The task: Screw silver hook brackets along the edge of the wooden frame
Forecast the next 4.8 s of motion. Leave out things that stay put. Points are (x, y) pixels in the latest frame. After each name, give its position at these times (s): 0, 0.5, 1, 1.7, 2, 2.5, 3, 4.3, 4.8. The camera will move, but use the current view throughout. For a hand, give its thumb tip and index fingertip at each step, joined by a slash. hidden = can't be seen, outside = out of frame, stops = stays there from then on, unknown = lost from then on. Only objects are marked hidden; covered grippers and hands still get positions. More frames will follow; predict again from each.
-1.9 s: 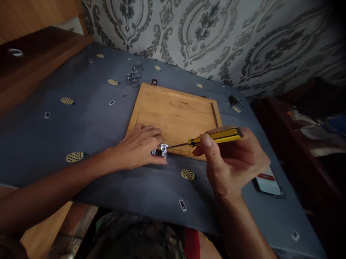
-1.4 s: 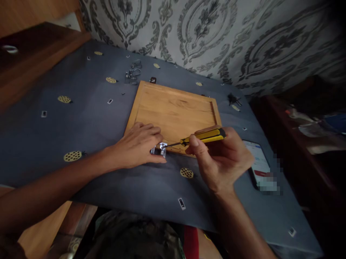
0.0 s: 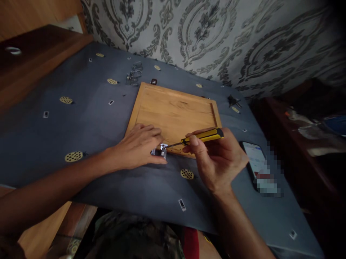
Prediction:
yellow and black screwdriver: (197, 139) (195, 138) (196, 139) (197, 139) (206, 141) (198, 141) (195, 143) stops
left hand: (165, 162)/(158, 149) (164, 161)/(158, 140) (162, 164)/(156, 146) (164, 161)/(160, 148) stops
right hand: (186, 136)/(190, 138) (184, 136)/(189, 140) (186, 136)/(190, 139) (186, 139)/(190, 140) (193, 138)/(197, 140) (185, 142)/(189, 142) (183, 146)/(184, 139) (179, 143)/(186, 140) (178, 145)/(187, 148)

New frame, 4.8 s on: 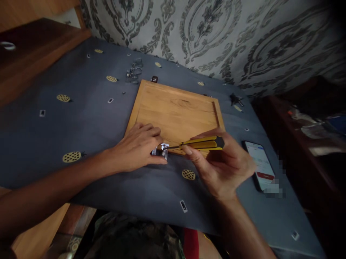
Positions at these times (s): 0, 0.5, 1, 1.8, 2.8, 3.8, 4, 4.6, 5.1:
yellow and black screwdriver: (197, 145) (208, 143) (200, 142) (209, 147) (200, 145) (209, 146) (205, 145) (200, 145) (199, 143)
right hand: (180, 146)/(190, 149) (193, 140)/(196, 149) (185, 141)/(191, 145) (192, 143)/(199, 142) (183, 144)/(188, 143) (197, 139)/(192, 151) (192, 139)/(188, 147) (187, 140)/(185, 144) (185, 146)/(186, 154)

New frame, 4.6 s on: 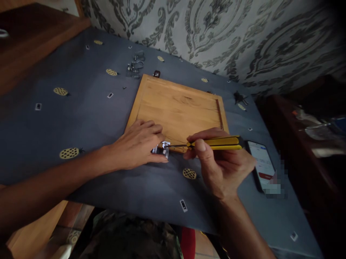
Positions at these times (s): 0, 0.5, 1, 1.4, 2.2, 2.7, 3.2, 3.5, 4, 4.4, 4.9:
yellow and black screwdriver: (205, 144) (203, 142) (203, 145) (203, 145) (205, 144) (222, 140) (205, 142) (204, 144) (218, 148) (214, 144) (223, 138)
right hand: (191, 139)/(188, 143) (188, 144)/(189, 152) (184, 139)/(192, 154) (184, 141)/(192, 155) (189, 143)/(191, 147) (216, 134)/(207, 141) (195, 139)/(191, 149) (187, 142)/(191, 151) (203, 140)/(202, 148) (200, 137)/(198, 154) (211, 132)/(208, 135)

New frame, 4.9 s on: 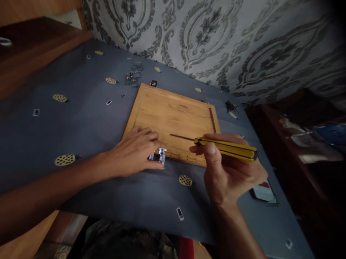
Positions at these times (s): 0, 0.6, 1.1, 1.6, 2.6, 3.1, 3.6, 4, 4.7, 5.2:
yellow and black screwdriver: (215, 145) (206, 138) (201, 148) (196, 151) (189, 145) (194, 141) (194, 143) (194, 143) (188, 142) (184, 142)
right hand: (204, 140)/(201, 142) (206, 133)/(204, 134) (193, 144)/(193, 148) (183, 150)/(184, 150) (171, 150)/(176, 152) (178, 142)/(182, 137) (192, 141)/(190, 137) (184, 141)/(188, 141) (186, 135)/(181, 134) (208, 99)/(198, 148)

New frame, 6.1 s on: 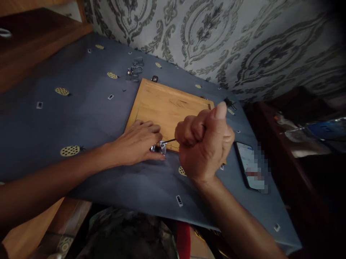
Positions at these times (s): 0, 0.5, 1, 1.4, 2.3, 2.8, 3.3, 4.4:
yellow and black screwdriver: (192, 134) (210, 131) (211, 141) (199, 138) (188, 132) (192, 133) (214, 132) (197, 136)
right hand: (237, 96)/(203, 144) (261, 80)/(224, 141) (268, 106)/(224, 152) (241, 98)/(210, 148) (201, 96)/(198, 143) (241, 92)/(201, 141) (275, 82)/(228, 142) (241, 98)/(207, 147)

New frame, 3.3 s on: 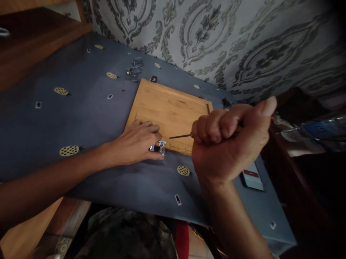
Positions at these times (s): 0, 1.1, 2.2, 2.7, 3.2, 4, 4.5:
yellow and black screwdriver: (212, 132) (196, 135) (186, 122) (178, 124) (182, 121) (186, 121) (185, 121)
left hand: (162, 157)/(155, 146) (164, 157)/(157, 142) (150, 119)/(146, 126) unknown
right hand: (270, 83)/(226, 141) (238, 98)/(206, 146) (204, 108)/(202, 112) (189, 119)/(191, 121) (192, 120)/(190, 119) (205, 126)/(199, 126) (203, 127)/(198, 127)

